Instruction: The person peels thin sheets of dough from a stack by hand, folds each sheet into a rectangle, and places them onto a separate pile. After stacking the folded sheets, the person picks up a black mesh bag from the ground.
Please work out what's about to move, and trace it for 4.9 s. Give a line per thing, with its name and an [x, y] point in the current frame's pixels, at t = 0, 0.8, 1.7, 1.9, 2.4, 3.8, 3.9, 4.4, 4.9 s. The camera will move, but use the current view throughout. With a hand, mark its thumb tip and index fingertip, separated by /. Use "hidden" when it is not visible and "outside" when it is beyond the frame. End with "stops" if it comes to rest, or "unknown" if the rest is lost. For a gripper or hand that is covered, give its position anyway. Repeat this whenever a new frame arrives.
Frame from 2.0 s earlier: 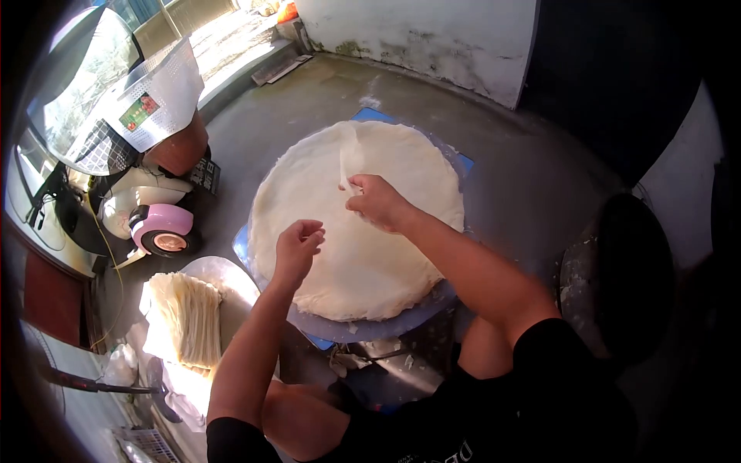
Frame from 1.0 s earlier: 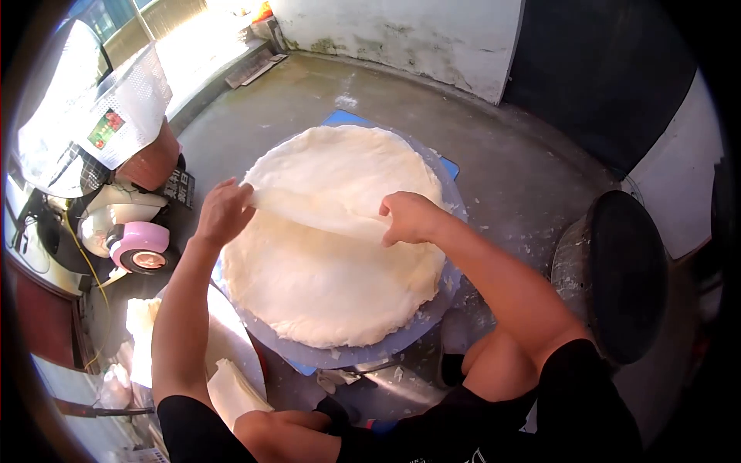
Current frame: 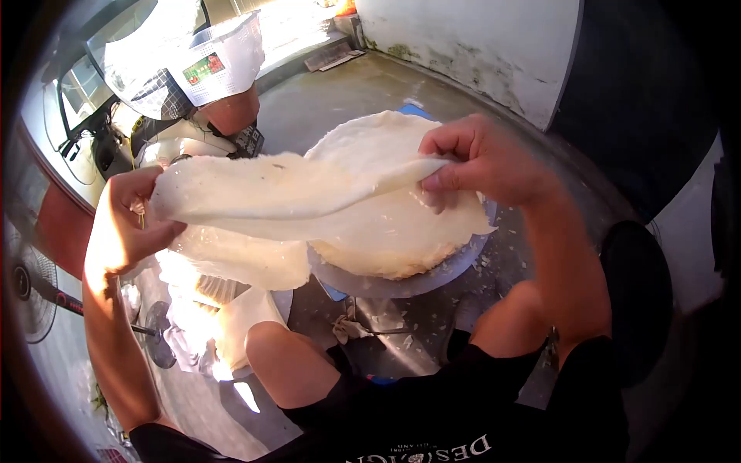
thin pale dough sheet: [303, 208] [351, 94] [394, 203] [396, 210] [398, 210] [373, 214] [370, 213] [379, 211] [373, 213]
left hand: [174, 230]/[180, 195] [221, 82]/[214, 76] [325, 186]/[320, 165] [343, 235]/[344, 213] [415, 250]/[416, 219] [435, 269]/[434, 245] [430, 259]/[425, 235] [405, 258]/[398, 239] [317, 240]/[315, 248]
right hand: [424, 192]/[426, 191] [476, 38]/[485, 43] [466, 180]/[473, 179] [472, 188]/[478, 188] [490, 201]/[494, 212] [386, 208]/[391, 205] [396, 198]/[397, 193] [420, 171]/[419, 165] [392, 224]/[397, 195]

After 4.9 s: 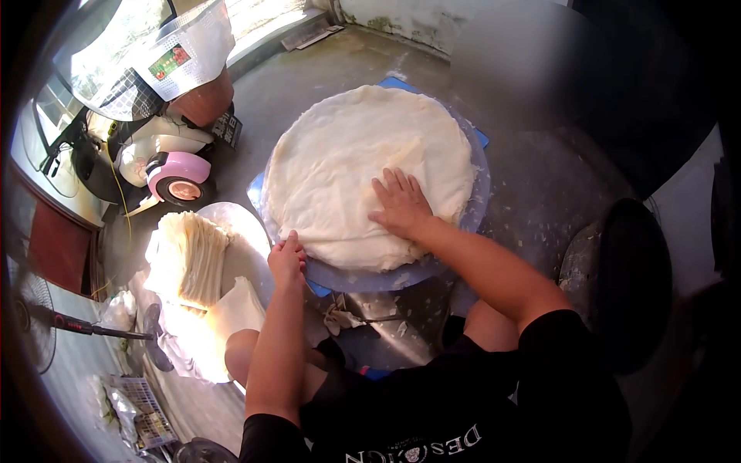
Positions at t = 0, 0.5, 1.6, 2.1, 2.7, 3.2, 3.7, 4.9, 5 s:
thin pale dough sheet: [353, 199] [373, 179] [384, 187] [384, 189] [382, 189] [376, 184] [182, 321] [224, 327] [225, 328]
left hand: [296, 232]/[294, 241] [374, 202]/[368, 200] [333, 146]/[356, 147] [341, 153]/[350, 150] [298, 221]/[309, 199] [243, 299]/[244, 285] [216, 351]/[233, 322] [240, 351]/[228, 342] [232, 337]/[206, 320]
right hand: [375, 210]/[379, 178] [390, 210]/[397, 210] [417, 211]/[426, 204] [417, 212]/[424, 207] [408, 204]/[421, 185] [397, 195]/[395, 181] [171, 308]/[161, 288] [228, 287]/[221, 284] [228, 312]/[211, 302]

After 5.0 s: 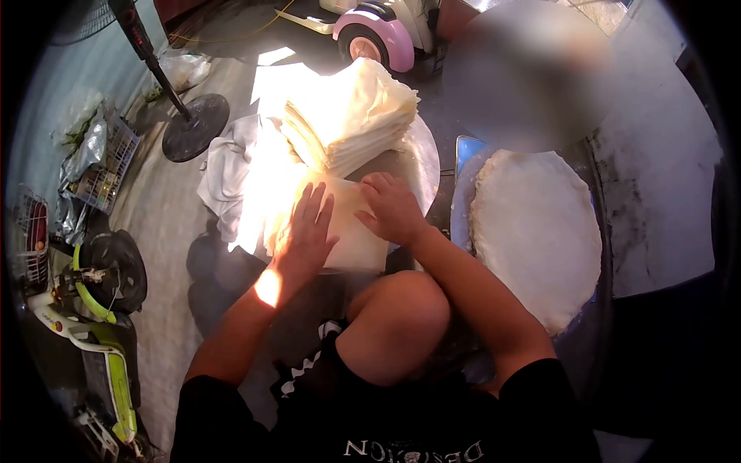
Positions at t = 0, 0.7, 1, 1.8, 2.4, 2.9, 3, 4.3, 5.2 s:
thin pale dough sheet with small holes: [536, 235] [536, 235] [536, 235] [536, 235] [536, 235] [536, 235] [535, 238] [551, 246] [549, 244]
left hand: [337, 240]/[336, 200] [324, 240]/[316, 194] [316, 239]/[315, 200] [564, 310]/[576, 295] [540, 307]/[547, 295] [536, 307]/[545, 295] [535, 308]/[544, 296] [592, 289]/[585, 284] [589, 277]/[585, 282]
right hand: [362, 216]/[357, 190] [366, 246]/[367, 202] [509, 233]/[519, 207] [587, 281]/[591, 282] [594, 277]/[592, 280] [589, 287]/[591, 289] [587, 290]/[589, 292] [584, 296]/[583, 297] [591, 292]/[588, 292]

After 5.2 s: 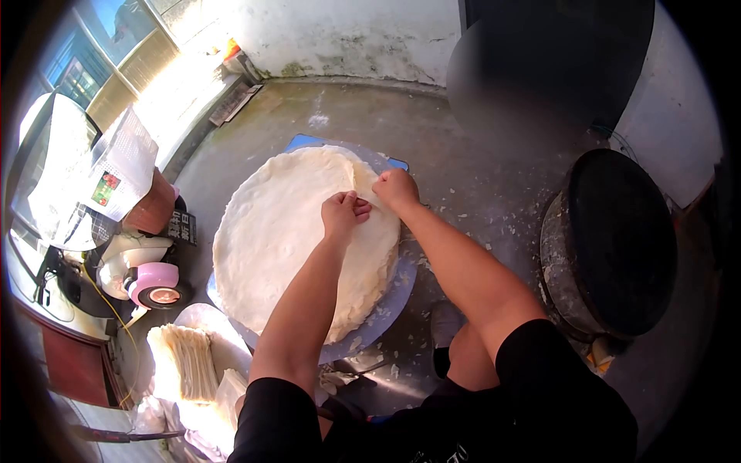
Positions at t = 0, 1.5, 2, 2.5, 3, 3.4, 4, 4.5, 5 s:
thin pale dough sheet with small holes: [310, 231] [323, 233] [290, 240] [256, 253] [212, 281] [175, 312] [148, 344] [145, 332] [197, 347]
left hand: [352, 192]/[360, 197] [302, 197]/[306, 197] [260, 209]/[263, 215] [192, 231]/[199, 233] [129, 286]/[135, 281] [74, 296]/[79, 288] [37, 326]/[43, 307] [114, 372]/[95, 355] [247, 386]/[240, 361]
right hand: [377, 187]/[378, 188] [362, 202]/[353, 176] [357, 204]/[355, 180] [346, 211]/[342, 190] [347, 211]/[343, 192] [302, 230]/[298, 208] [88, 384]/[69, 321] [42, 326]/[51, 311] [44, 246]/[61, 226]

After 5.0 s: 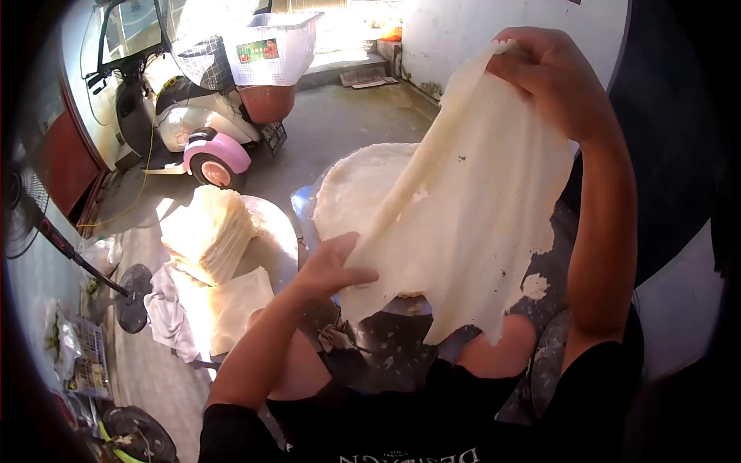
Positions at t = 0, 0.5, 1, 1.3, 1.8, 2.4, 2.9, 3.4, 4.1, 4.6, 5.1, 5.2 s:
thin pale dough sheet with small holes: [469, 203] [420, 97] [404, 228] [404, 240] [408, 208] [409, 215] [403, 216] [380, 213] [380, 214] [387, 213] [397, 209] [410, 211]
left hand: [376, 274]/[374, 253] [323, 68]/[307, 56] [331, 274]/[334, 271] [334, 298]/[336, 295] [349, 162]/[345, 150] [329, 238]/[332, 228] [433, 270]/[439, 248] [435, 278]/[439, 261] [411, 264]/[406, 245] [325, 222]/[313, 233] [338, 202]/[331, 207] [377, 198]/[370, 197]
right hand: [492, 64]/[498, 75] [521, 47]/[522, 54] [488, 264]/[482, 256] [497, 280]/[491, 275] [482, 208]/[483, 212] [480, 246]/[481, 244] [489, 238]/[492, 237] [388, 226]/[393, 224] [424, 200]/[427, 198] [407, 217]/[423, 194] [371, 255]/[385, 232] [371, 263]/[386, 236]

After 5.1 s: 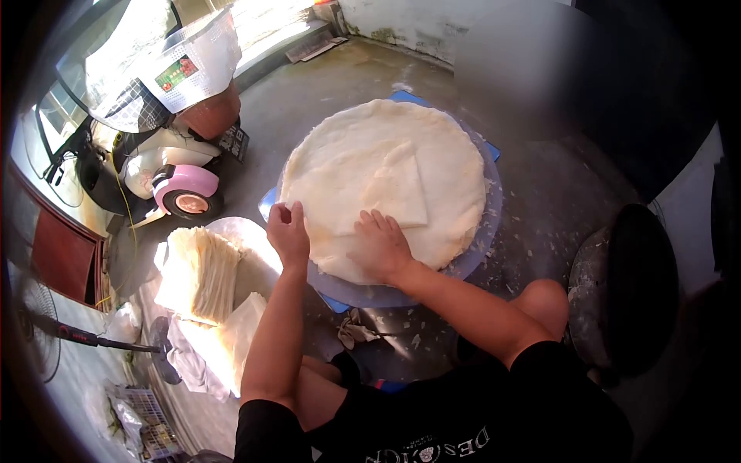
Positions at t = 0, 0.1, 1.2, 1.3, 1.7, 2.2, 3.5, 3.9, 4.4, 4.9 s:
thin pale dough sheet with small holes: [365, 191] [378, 191] [384, 190] [383, 189] [366, 190] [193, 344] [248, 332] stops
left hand: [297, 205]/[292, 212] [332, 191]/[324, 192] [357, 175]/[347, 150] [340, 190]/[330, 168] [283, 269]/[284, 253] [208, 370]/[222, 342] [248, 344]/[251, 339] [383, 236]/[385, 226] [382, 243]/[383, 238] [375, 256]/[378, 250]
right hand: [352, 252]/[360, 220] [354, 260]/[363, 225] [419, 205]/[430, 194] [412, 203]/[427, 190] [375, 183]/[379, 166] [168, 303]/[166, 296] [373, 193]/[372, 185] [473, 152]/[475, 142] [462, 145]/[466, 144] [447, 137]/[453, 138]

